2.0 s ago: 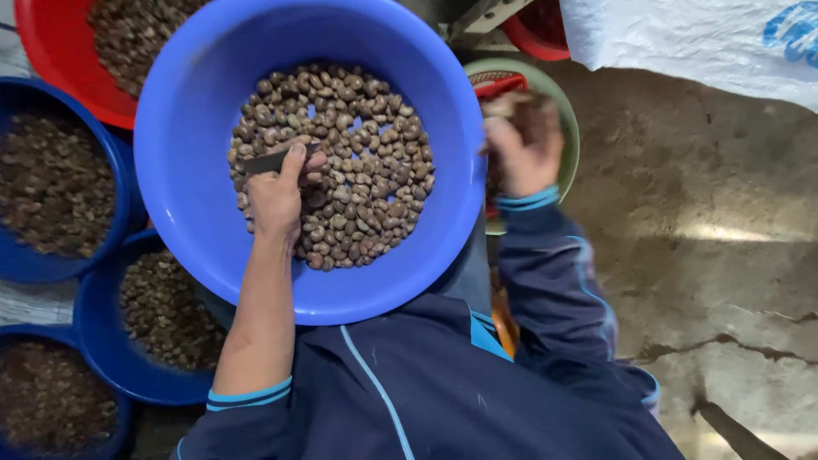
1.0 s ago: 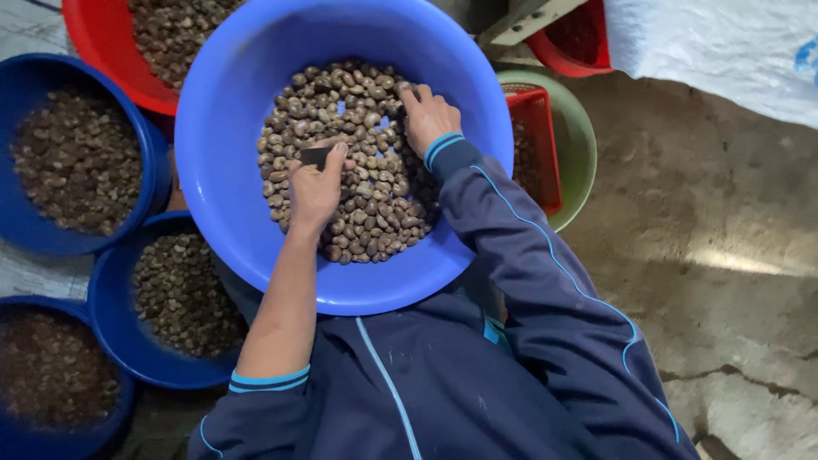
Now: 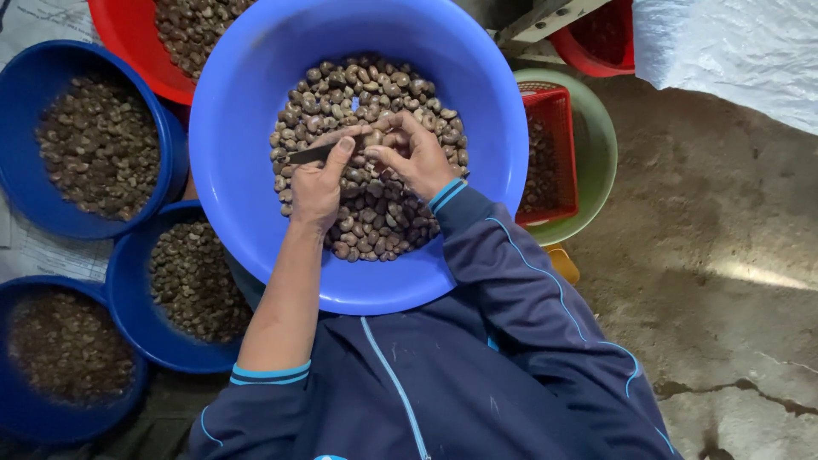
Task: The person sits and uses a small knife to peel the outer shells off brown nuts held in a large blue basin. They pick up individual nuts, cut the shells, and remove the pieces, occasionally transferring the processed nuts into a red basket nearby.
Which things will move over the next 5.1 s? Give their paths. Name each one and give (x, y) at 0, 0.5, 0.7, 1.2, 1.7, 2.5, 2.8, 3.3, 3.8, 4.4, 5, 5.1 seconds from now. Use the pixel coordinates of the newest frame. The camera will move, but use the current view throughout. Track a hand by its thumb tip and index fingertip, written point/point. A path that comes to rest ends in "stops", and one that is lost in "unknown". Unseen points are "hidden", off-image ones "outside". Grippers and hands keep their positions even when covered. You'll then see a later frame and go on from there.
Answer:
right hand: (372, 149)/(376, 126) (368, 153)/(390, 137) (371, 155)/(393, 138) (380, 142)/(388, 144) (384, 143)/(385, 142) (538, 120)/(543, 107) (423, 120)/(422, 107) (383, 137)/(381, 124) (376, 144)/(379, 123) (376, 143)/(381, 122) (378, 148)/(384, 135) (376, 149)/(389, 135)

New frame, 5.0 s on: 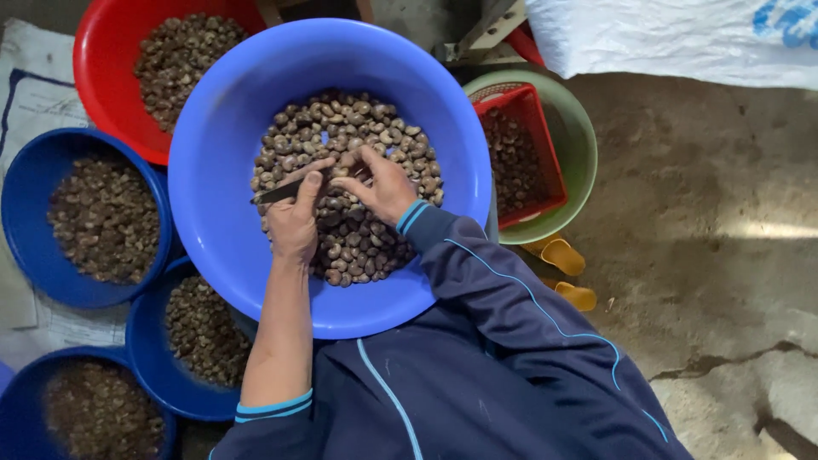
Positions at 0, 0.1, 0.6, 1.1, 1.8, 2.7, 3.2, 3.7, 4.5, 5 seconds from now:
right hand: (342, 176)/(346, 162) (339, 178)/(350, 162) (534, 154)/(548, 148) (405, 138)/(409, 127) (342, 169)/(349, 159) (344, 172)/(350, 161) (348, 176)/(354, 169) (349, 170)/(358, 174) (435, 133)/(438, 113) (406, 151)/(405, 145)

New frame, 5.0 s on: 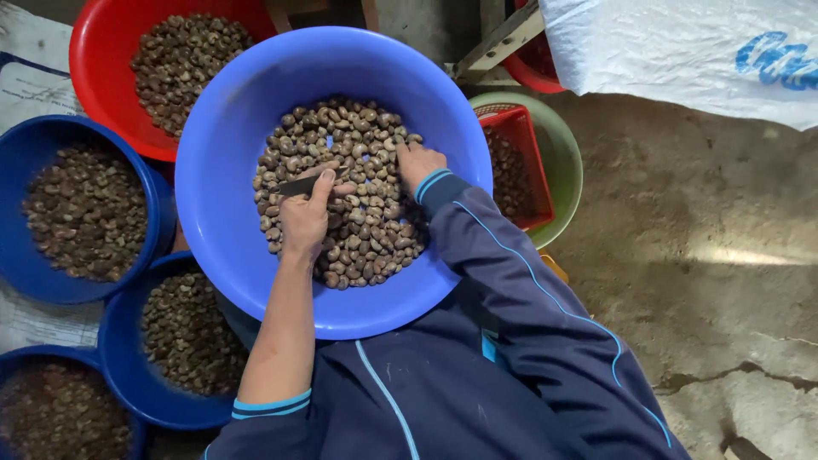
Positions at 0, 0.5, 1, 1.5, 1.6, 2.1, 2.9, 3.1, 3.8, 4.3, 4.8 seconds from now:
brown nut: hidden hidden hidden hidden hidden hidden hidden hidden (357, 170) (349, 171) (375, 156)
right hand: (405, 160)/(404, 154) (349, 174)/(351, 156) (356, 172)/(352, 155) (357, 172)/(352, 155) (357, 170)/(352, 151) (355, 175)/(347, 159) (520, 137)/(534, 135) (425, 156)/(422, 142) (359, 168)/(353, 161) (354, 175)/(352, 156) (376, 158)/(376, 148)

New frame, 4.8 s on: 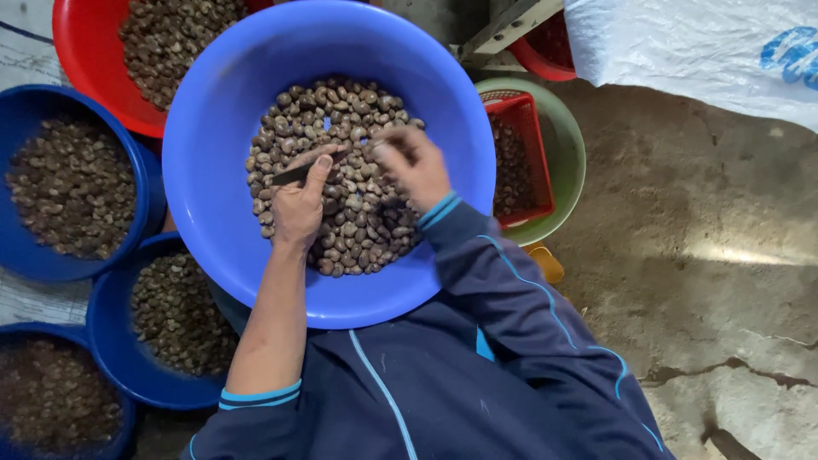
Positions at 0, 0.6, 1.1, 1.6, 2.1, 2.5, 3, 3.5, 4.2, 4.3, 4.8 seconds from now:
brown nut: hidden hidden hidden (351, 158) (346, 157) (352, 159) (512, 131) hidden hidden hidden hidden
left hand: (325, 153)/(335, 145) (328, 158)/(332, 155) (326, 162)/(331, 156) (332, 154)/(339, 144) (330, 156)/(338, 147) (329, 153)/(338, 145) (329, 157)/(336, 153) (337, 159)/(343, 153) (332, 162)/(339, 155) (335, 162)/(341, 156) (343, 159)/(350, 151)
right hand: (375, 147)/(375, 136) (513, 123)/(522, 116) (390, 174)/(397, 165) (349, 163)/(352, 144) (349, 162)/(349, 143) (352, 163)/(353, 147) (507, 139)/(520, 128) (425, 140)/(426, 129) (406, 189)/(409, 173) (403, 190)/(402, 174) (368, 157)/(368, 145)

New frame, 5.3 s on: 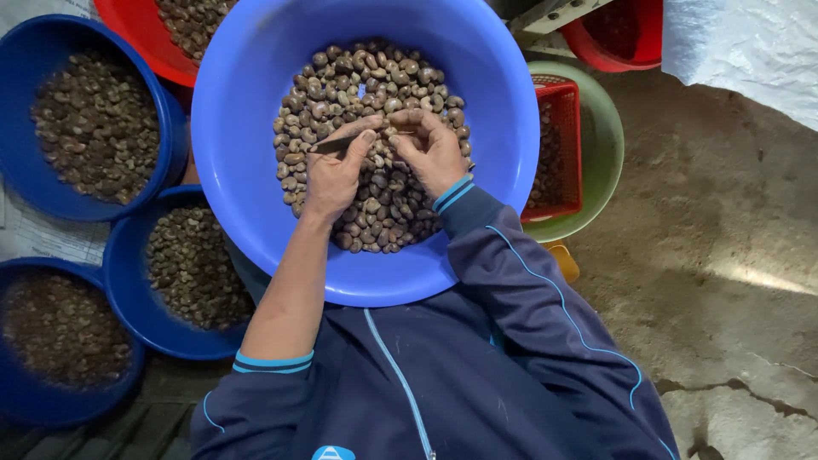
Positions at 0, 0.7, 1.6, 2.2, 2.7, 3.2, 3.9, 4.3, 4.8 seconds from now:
brown nut: hidden hidden hidden hidden (381, 128) (383, 129) (433, 124) hidden hidden
right hand: (397, 135)/(397, 116) (388, 139)/(391, 125) (475, 117)/(480, 98) (437, 136)/(445, 127) (392, 130)/(389, 121) (388, 134)/(389, 120) (432, 126)/(434, 113) (612, 129)/(627, 123) (463, 144)/(469, 131)

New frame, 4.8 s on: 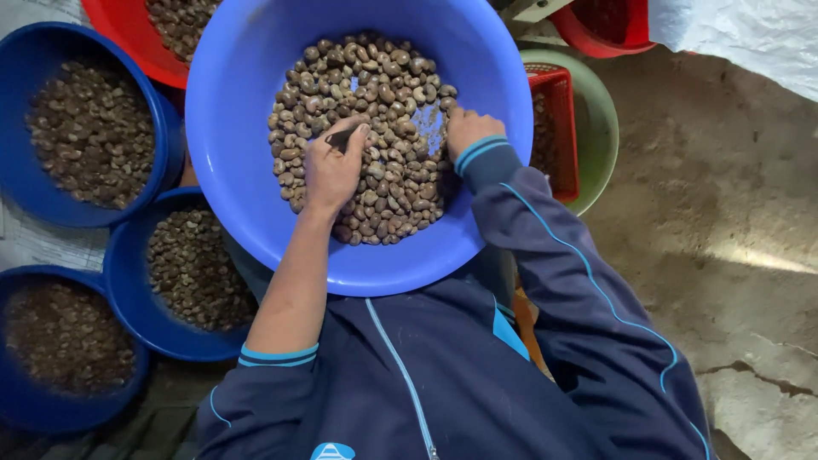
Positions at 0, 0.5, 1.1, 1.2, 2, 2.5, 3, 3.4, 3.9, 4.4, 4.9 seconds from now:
small dark knife: (341, 138) (341, 137) (339, 136) (337, 137) (335, 135) (336, 135) (327, 132) (324, 131) (322, 138) (309, 193) (277, 108)
brown nut: hidden hidden hidden hidden (376, 121) (377, 120) (377, 123) (456, 98) hidden hidden hidden
left hand: (365, 127)/(368, 118) (358, 125)/(364, 115) (357, 128)/(361, 121) (356, 126)/(360, 119) (371, 120)/(372, 111) (368, 117)/(374, 107) (359, 116)/(366, 106) (354, 116)/(358, 112) (353, 123)/(357, 115) (346, 180)/(343, 165) (313, 95)/(317, 95)
right hand: (456, 132)/(462, 120) (418, 148)/(424, 136) (382, 124)/(387, 121) (384, 128)/(388, 120) (375, 123)/(379, 106) (379, 122)/(384, 111) (378, 129)/(381, 115) (453, 100)/(462, 87) (614, 130)/(622, 133) (595, 157)/(598, 149) (507, 130)/(506, 121)

